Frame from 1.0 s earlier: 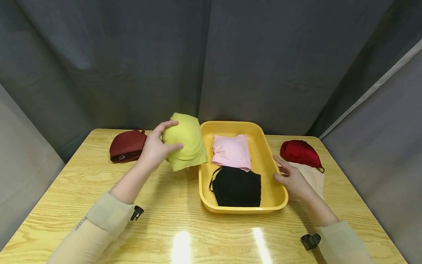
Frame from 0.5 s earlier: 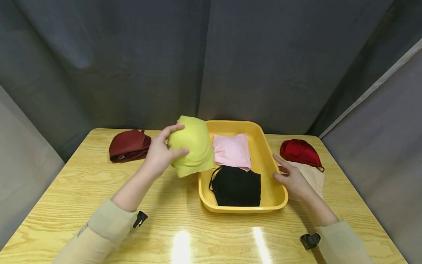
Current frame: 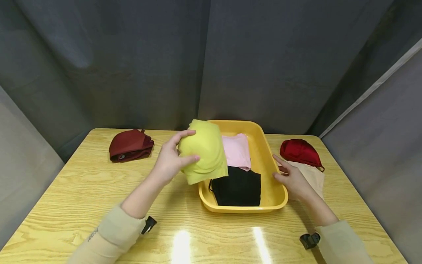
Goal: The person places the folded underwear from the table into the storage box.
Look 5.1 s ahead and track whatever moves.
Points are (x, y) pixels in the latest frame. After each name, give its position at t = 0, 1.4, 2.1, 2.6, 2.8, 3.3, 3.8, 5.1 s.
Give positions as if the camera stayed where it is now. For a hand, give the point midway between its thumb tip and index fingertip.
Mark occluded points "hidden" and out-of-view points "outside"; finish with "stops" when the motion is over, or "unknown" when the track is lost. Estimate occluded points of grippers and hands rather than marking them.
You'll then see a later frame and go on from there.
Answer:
folded yellow-green bra: (204, 152) (231, 171) (238, 178) stops
left hand: (204, 144) (232, 164) (241, 170) (242, 173) (241, 173) (240, 175) (240, 176) (230, 168)

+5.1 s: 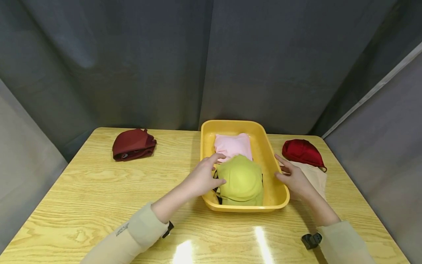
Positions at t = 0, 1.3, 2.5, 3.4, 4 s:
left hand: (232, 168) (205, 150) (162, 135) (144, 127) (138, 126)

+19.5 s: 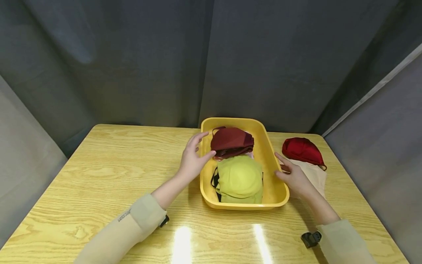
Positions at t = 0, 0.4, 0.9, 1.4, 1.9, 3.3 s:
left hand: (218, 141) (212, 148) (211, 156) (212, 160) (214, 162) (213, 163)
right hand: (280, 161) (279, 161) (280, 161) (280, 161) (280, 161) (294, 159)

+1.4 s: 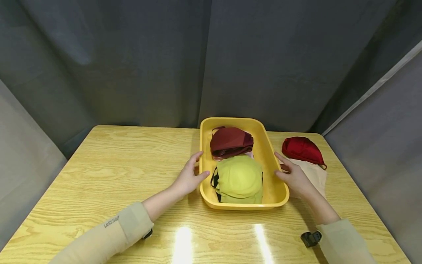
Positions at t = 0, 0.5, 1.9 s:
right hand: (279, 161) (280, 160) (294, 159)

